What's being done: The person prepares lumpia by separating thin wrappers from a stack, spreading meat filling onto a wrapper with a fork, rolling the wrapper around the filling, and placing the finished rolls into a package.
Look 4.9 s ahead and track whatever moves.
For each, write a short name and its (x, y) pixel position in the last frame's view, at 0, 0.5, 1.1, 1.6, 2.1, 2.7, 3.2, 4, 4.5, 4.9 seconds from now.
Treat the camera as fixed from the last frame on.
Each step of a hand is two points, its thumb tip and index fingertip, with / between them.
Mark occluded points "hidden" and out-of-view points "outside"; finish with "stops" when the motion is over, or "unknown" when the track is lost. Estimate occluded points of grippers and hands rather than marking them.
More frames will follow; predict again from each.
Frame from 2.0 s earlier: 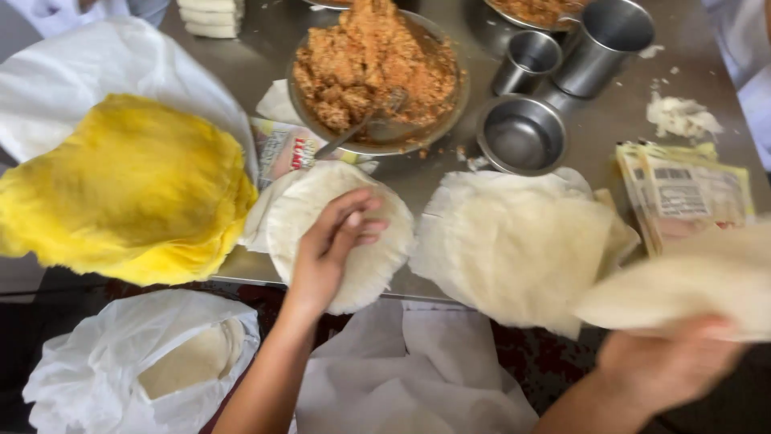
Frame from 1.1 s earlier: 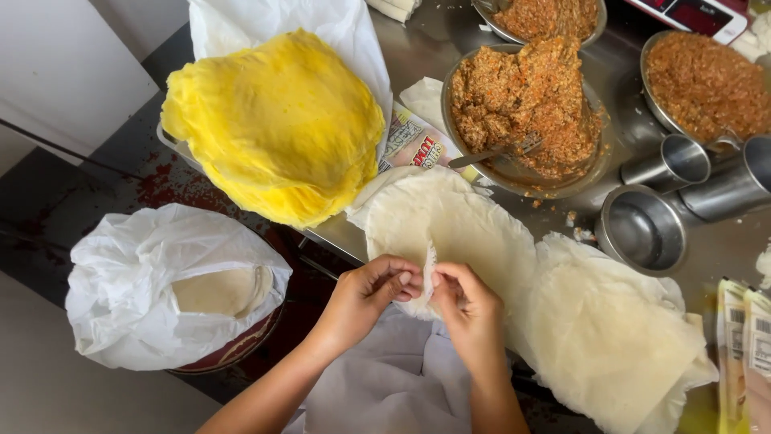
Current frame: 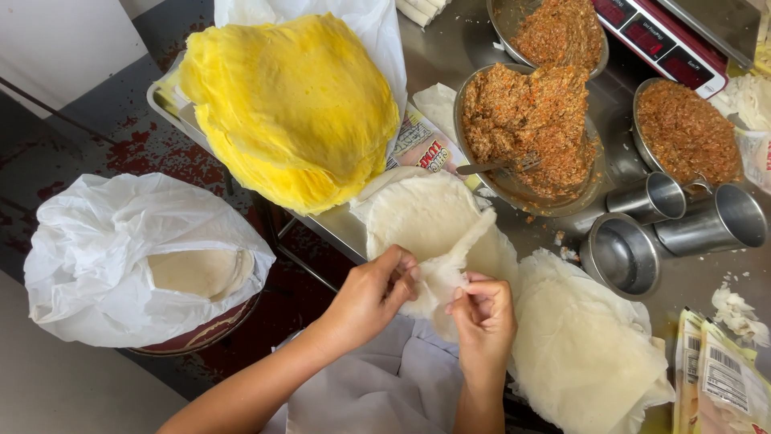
small stack of round white lumpia wrappers: (446, 259) (456, 268) (460, 278) (437, 292) (440, 299) (431, 242) (448, 236) (478, 260) (460, 260) (463, 267)
left hand: (415, 275)/(411, 277) (430, 279)/(447, 278) (425, 261)/(431, 254) (424, 291)/(436, 269) (405, 280)/(420, 268) (380, 225)/(388, 214) (432, 302)/(462, 286) (420, 306)/(421, 326) (410, 319)/(410, 334) (410, 304)/(414, 302)
right hand: (457, 292)/(466, 294) (461, 291)/(469, 274) (481, 304)/(476, 286) (455, 306)/(440, 282) (489, 310)/(481, 280) (631, 368)/(609, 330) unknown

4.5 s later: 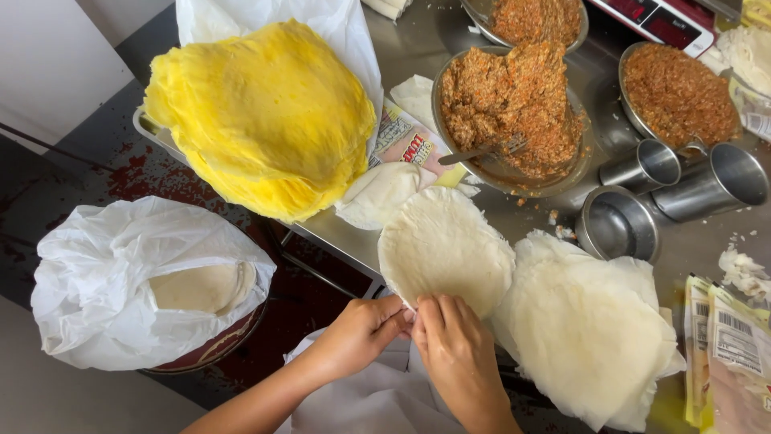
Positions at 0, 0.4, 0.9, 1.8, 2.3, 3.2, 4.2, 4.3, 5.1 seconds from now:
small stack of round white lumpia wrappers: (446, 253) (450, 260) (455, 278) (428, 214) (416, 254) (417, 260) (437, 322) (401, 299) (468, 249)
left hand: (404, 317)/(405, 333) (401, 303)/(407, 300) (409, 281)/(424, 270) (400, 227)/(402, 190) (371, 274)/(390, 264) (371, 315)/(382, 315) (388, 300)/(400, 288) (364, 273)/(373, 263) (408, 260)/(421, 257)
right hand: (424, 311)/(420, 312) (473, 290)/(468, 284) (460, 282)/(494, 255) (642, 347)/(638, 321) (470, 294)/(466, 275) (430, 295)/(427, 290) (519, 320)/(505, 292) (589, 330)/(576, 307) (446, 296)/(454, 275)

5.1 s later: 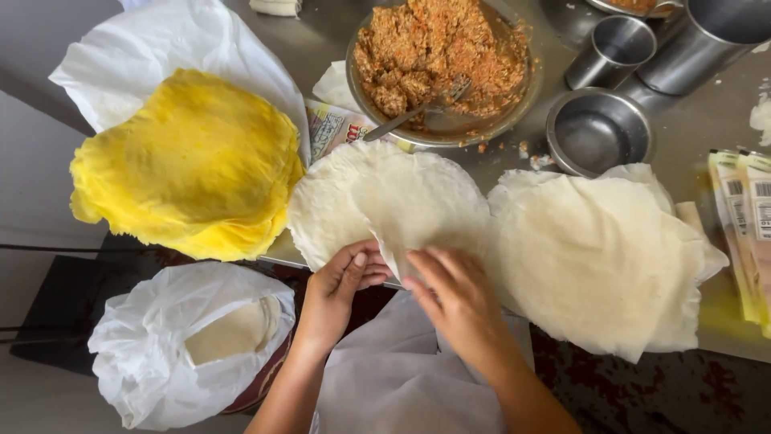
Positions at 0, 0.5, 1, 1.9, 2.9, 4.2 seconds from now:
small stack of round white lumpia wrappers: (419, 223) (414, 225) (413, 224) (402, 245) (401, 293) (359, 218)
left hand: (361, 256)/(380, 246) (383, 273)/(386, 267) (379, 270)/(384, 270) (364, 263)/(376, 252) (367, 298)/(382, 261) (336, 286)/(356, 260)
right hand: (411, 278)/(410, 255) (410, 277)/(398, 278) (400, 275)/(395, 278) (439, 256)/(422, 242) (449, 270)/(424, 247) (407, 283)/(403, 252)

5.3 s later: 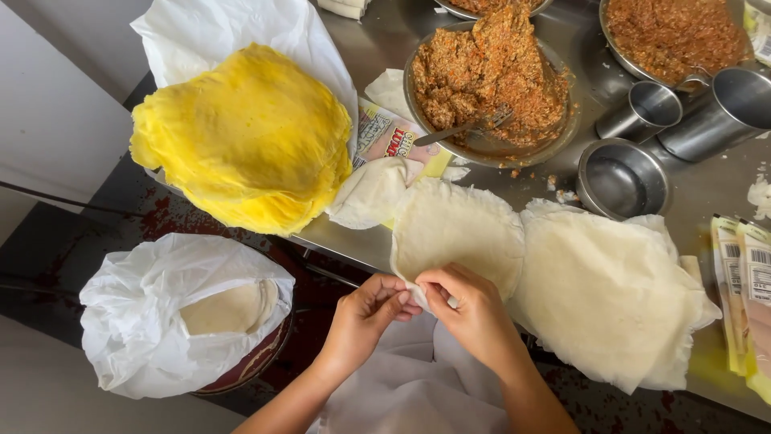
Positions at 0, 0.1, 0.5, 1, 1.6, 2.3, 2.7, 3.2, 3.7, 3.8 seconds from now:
small stack of round white lumpia wrappers: (458, 241) (458, 240) (461, 240) (465, 240) (462, 265) (438, 280) (423, 230) (421, 227) (418, 234) (401, 259)
single thin white lumpia wrapper: hidden hidden hidden hidden hidden (554, 306) (593, 285) hidden hidden hidden
left hand: (405, 296)/(412, 293) (408, 294)/(414, 294) (407, 287)/(416, 288) (416, 289)/(417, 291) (410, 266)/(424, 251) (395, 241)/(398, 238) (354, 229)/(371, 223) (364, 275)/(375, 272) (370, 258)/(370, 240) (363, 252)/(371, 237)
right hand: (429, 289)/(423, 296) (427, 292)/(422, 294) (441, 290)/(432, 292) (432, 291)/(434, 284) (491, 273)/(485, 255) (628, 288)/(621, 291) (666, 293)/(670, 263) (381, 280)/(381, 272) (411, 258)/(396, 249) (443, 248)/(427, 237)

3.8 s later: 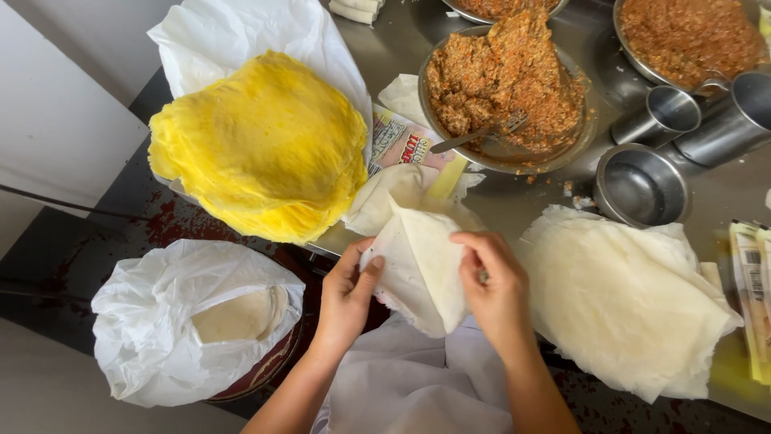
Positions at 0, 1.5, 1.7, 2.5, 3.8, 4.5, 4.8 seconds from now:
small stack of round white lumpia wrappers: (419, 265) hidden hidden (477, 249) (485, 258) (500, 264) (498, 267)
left hand: (381, 258)/(388, 243) (644, 258)/(656, 262) (595, 248)/(608, 243) (411, 275)/(422, 267) (433, 291)/(434, 297) (451, 305)/(482, 285) (446, 288)/(448, 262)

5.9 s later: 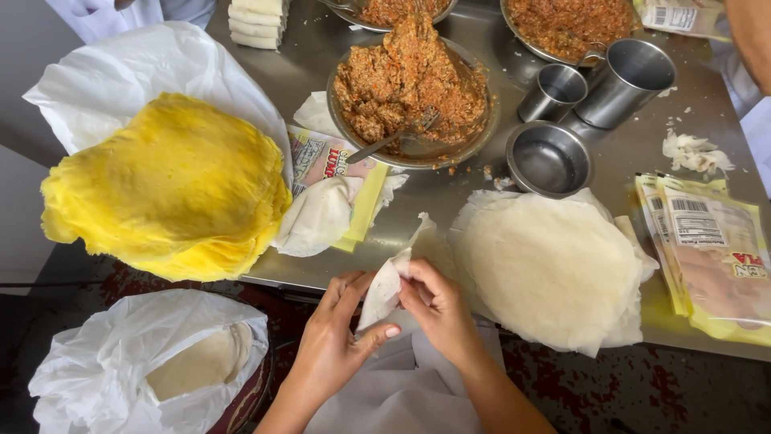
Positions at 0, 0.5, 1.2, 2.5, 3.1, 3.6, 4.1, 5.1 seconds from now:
small stack of round white lumpia wrappers: (404, 271) (430, 278) (400, 294) (392, 319) (236, 283) (208, 320) (231, 335) (433, 323)
loose pile of cream lumpia wrappers: (552, 268) (552, 268) (552, 268) (552, 268) (552, 268) (543, 252) (437, 230) (153, 172)
left hand: (394, 320)/(379, 271) (385, 297)/(387, 285) (355, 300)/(359, 301) (330, 282)/(352, 289) (194, 273)/(203, 255) (179, 317)/(202, 308) (214, 334)/(244, 318) (373, 317)/(378, 313)
right hand: (397, 284)/(389, 277) (397, 303)/(389, 282) (421, 268)/(411, 262) (458, 282)/(452, 272) (487, 297)/(528, 248) (537, 264)/(547, 236) unknown

